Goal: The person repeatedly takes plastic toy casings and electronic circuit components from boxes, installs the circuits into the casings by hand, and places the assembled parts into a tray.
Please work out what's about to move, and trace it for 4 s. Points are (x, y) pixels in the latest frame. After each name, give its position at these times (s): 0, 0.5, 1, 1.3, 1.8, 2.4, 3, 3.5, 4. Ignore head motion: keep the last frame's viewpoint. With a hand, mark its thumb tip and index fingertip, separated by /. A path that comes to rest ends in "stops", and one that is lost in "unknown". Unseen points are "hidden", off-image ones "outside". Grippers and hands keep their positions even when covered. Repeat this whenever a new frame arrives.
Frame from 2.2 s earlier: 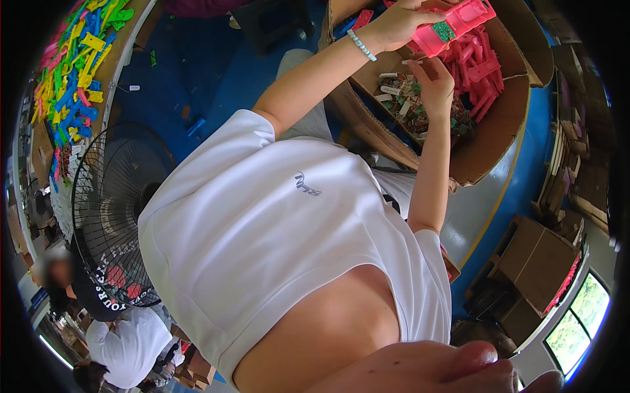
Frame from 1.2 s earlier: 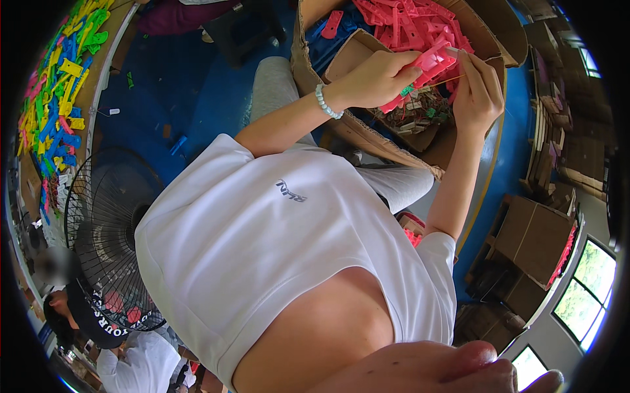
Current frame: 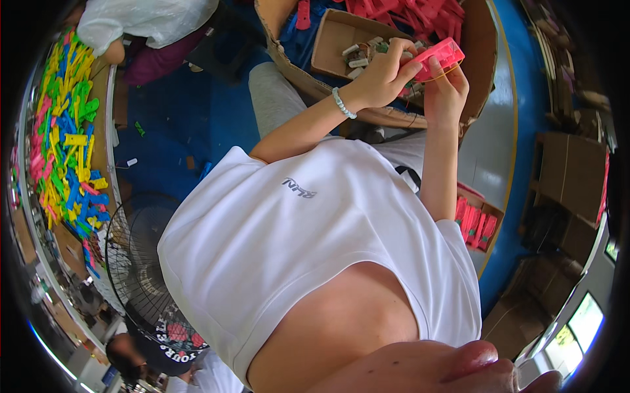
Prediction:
pink plastic toy casing: (433, 62) (492, 199) (466, 223) hidden hidden hidden hidden hidden hidden
pink plastic toy casing: hidden hidden hidden hidden hidden outside (377, 2) (376, 4) (397, 4)
green circuit board with wires: hidden hidden hidden hidden hidden (408, 19) (414, 28) (416, 27) (393, 24)
left hand: (421, 67)/(412, 51) (371, 8)/(369, 4) (320, 2)/(313, 1) (310, 0)/(304, 6) outside (393, 10)/outside (406, 35)/(397, 5) outside (389, 1)/outside
right hand: (434, 58)/(434, 50) (498, 197)/(501, 194) (488, 201)/(490, 198) (481, 85)/(482, 80) (392, 49)/(392, 46) (420, 20)/(418, 14) (423, 29)/(421, 22) (432, 28)/(432, 21) (406, 24)/(405, 18)

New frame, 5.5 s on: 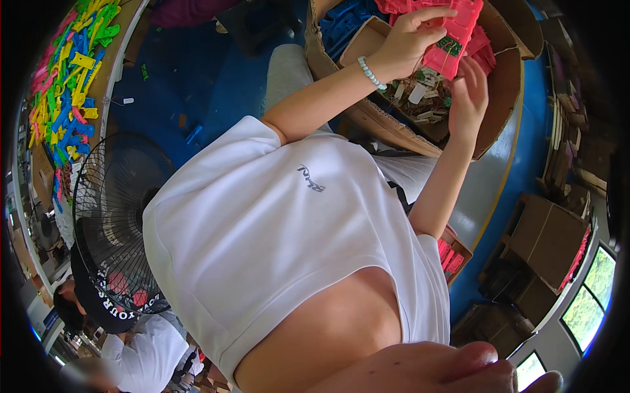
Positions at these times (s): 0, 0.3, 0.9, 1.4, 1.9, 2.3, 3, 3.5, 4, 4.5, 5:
pink plastic toy casing: (454, 34) (438, 22) (436, 60) (443, 71) (439, 56) (446, 54) (458, 52) (464, 122) (426, 250) (433, 253) hidden
green circuit board with wires: (449, 45) (435, 32) (422, 76) (425, 87) (422, 75) (423, 75) (439, 71) (433, 208) (423, 256) hidden hidden
left hand: (448, 40)/(458, 22) (438, 15)/outside (437, 59)/(452, 37) (438, 57)/(457, 49) (435, 50)/(434, 47) (437, 53)/(433, 38) (447, 54)/(443, 40) (458, 124)/(463, 120) (418, 75)/(419, 68) (412, 75)/(416, 69) (442, 64)/(448, 59)
right hand: (447, 76)/(460, 64) (431, 88)/(444, 74) (496, 57)/(506, 56) (480, 54)/(481, 40) (451, 53)/(455, 39) (456, 56)/(462, 46) (438, 79)/(446, 73) (447, 143)/(472, 133) (418, 254)/(429, 255) (427, 256)/(439, 256) (455, 69)/(455, 63)

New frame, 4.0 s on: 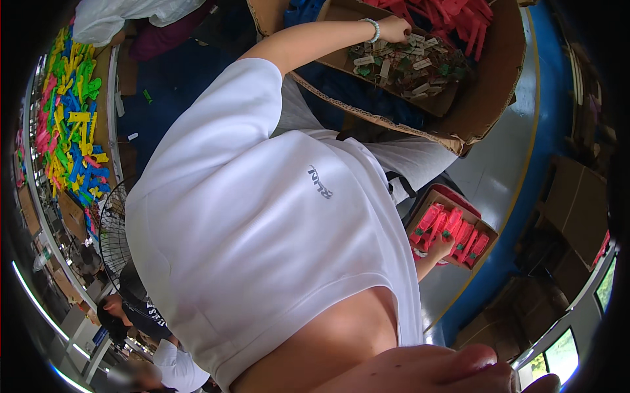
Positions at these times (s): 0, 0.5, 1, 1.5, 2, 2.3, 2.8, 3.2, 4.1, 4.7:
pink plastic toy casing: hidden hidden hidden hidden outside outside outside outside outside (404, 42)
green circuit board with wires: hidden hidden (425, 28) (457, 49) (455, 61) (400, 6) (391, 9) (384, 13) (377, 7) (398, 83)
left hand: (406, 43)/(406, 34) (401, 44)/(404, 37) (417, 29)/(424, 21) (374, 0)/outside outside outside outside (375, 2)/outside outside (400, 60)/(414, 21)
right hand: (441, 234)/(453, 235) (450, 237)/(463, 235) (433, 32)/(433, 24) (469, 58)/(471, 52) (465, 60)/(466, 54) (416, 7)/(417, 3) (408, 8)/(410, 2) (406, 8)/outside (454, 34)/(456, 19) (459, 13)/outside

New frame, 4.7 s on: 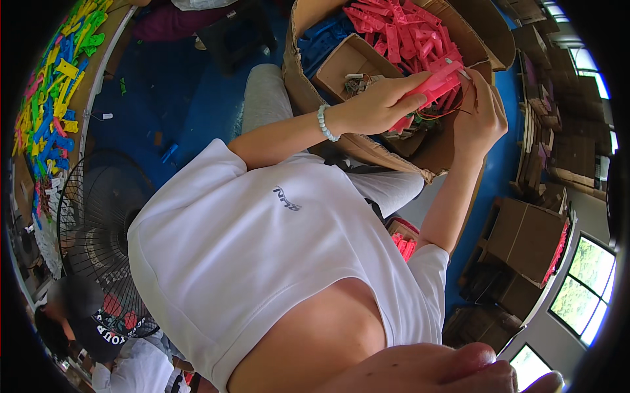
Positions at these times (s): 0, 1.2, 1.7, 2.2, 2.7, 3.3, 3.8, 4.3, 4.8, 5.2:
pink plastic toy casing: (428, 91) (433, 82) (426, 69) (429, 89) (434, 101) (422, 112) (424, 117) (460, 160) (409, 258) (420, 270)
green circuit board with wires: (415, 118) (413, 100) (413, 84) (415, 107) (420, 118) (406, 130) (406, 136) (440, 160) hidden hidden
left hand: (424, 102)/(437, 79) (425, 87)/(429, 65) (417, 63)/(426, 58) (418, 84)/(431, 82) (430, 94)/(444, 82) (433, 84)/(446, 86) (435, 102)/(448, 94) (455, 148)/(470, 131) (369, 25)/(375, 21) (370, 23)/(371, 23)
right hand: (468, 81)/(470, 69) (445, 79)/(448, 66) (419, 98)/(426, 89) (448, 101)/(451, 88) (437, 108)/(448, 97) (434, 122)/(443, 108) (431, 124)/(444, 112) (460, 162)/(464, 161) (406, 263)/(410, 259) (419, 264)/(424, 263)

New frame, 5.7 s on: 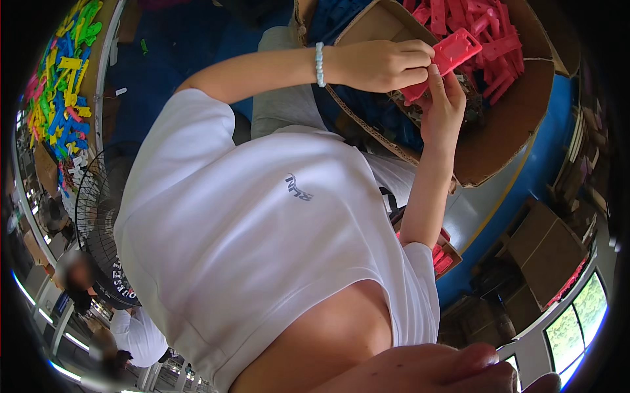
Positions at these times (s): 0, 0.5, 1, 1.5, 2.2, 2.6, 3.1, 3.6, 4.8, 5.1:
pink plastic toy casing: (442, 62) (350, 13) (358, 17) (389, 5) (456, 45) (453, 58) (446, 39) (444, 114) (457, 125) (464, 113)
green circuit board with wires: hidden hidden hidden (448, 44) (438, 67) (437, 74) (447, 51) (422, 130) (431, 136) (435, 129)
left hand: (411, 75)/(425, 71) outside (344, 0)/(362, 1) (380, 5)/outside (431, 54)/(445, 40) (435, 59)/(446, 49) (447, 22)/outside (442, 113)/(466, 103) (447, 119)/(472, 131) (452, 113)/(463, 97)
right hand: (440, 71)/(432, 61) (388, 53)/(389, 45) (387, 65)/(389, 54) (453, 50)/(452, 40) (453, 72)/(459, 64) (458, 78)/(467, 65) (470, 112)/(474, 104) (512, 111)/(514, 103) (493, 103)/(514, 88) (481, 104)/(491, 88)

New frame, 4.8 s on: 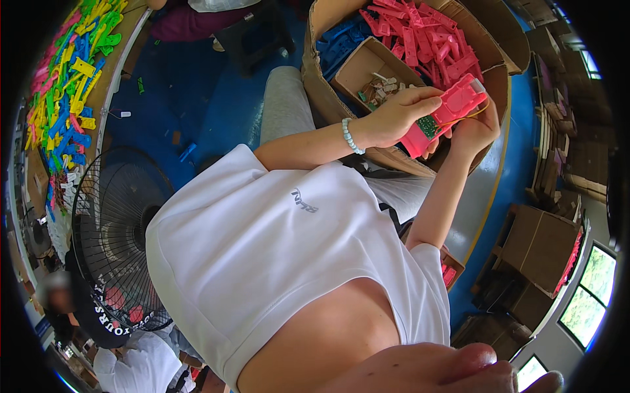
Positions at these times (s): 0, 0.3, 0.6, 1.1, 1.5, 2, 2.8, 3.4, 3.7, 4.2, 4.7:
pink plastic toy casing: (444, 113) (447, 104) (446, 114) (487, 185) (415, 269) hidden hidden hidden hidden hidden hidden
pink plastic toy casing: hidden hidden hidden hidden hidden hidden (429, 60) (382, 40) (401, 40) (419, 41) (442, 55)
green circuit board with wires: hidden hidden hidden hidden hidden hidden hidden (421, 70) (429, 62) (440, 83) (432, 74)
left hand: (439, 98)/(456, 107) (440, 100)/(444, 91) (435, 113)/(436, 96) (456, 143)/(472, 129) (457, 73)/(458, 72) (460, 71)/(458, 68) (418, 42)/(418, 40) (371, 60)/(382, 34) (391, 68)/(394, 27) (408, 47)/(411, 27) (425, 68)/(431, 52)
right hand: (465, 97)/(477, 81) (457, 98)/(461, 85) (455, 111)/(457, 95) (497, 193)/(505, 191) (411, 264)/(415, 261) (450, 242)/(458, 241) (377, 89)/(379, 85) (430, 69)/(426, 64) (436, 74)/(436, 63) (453, 78)/(453, 72) (446, 77)/(448, 71)

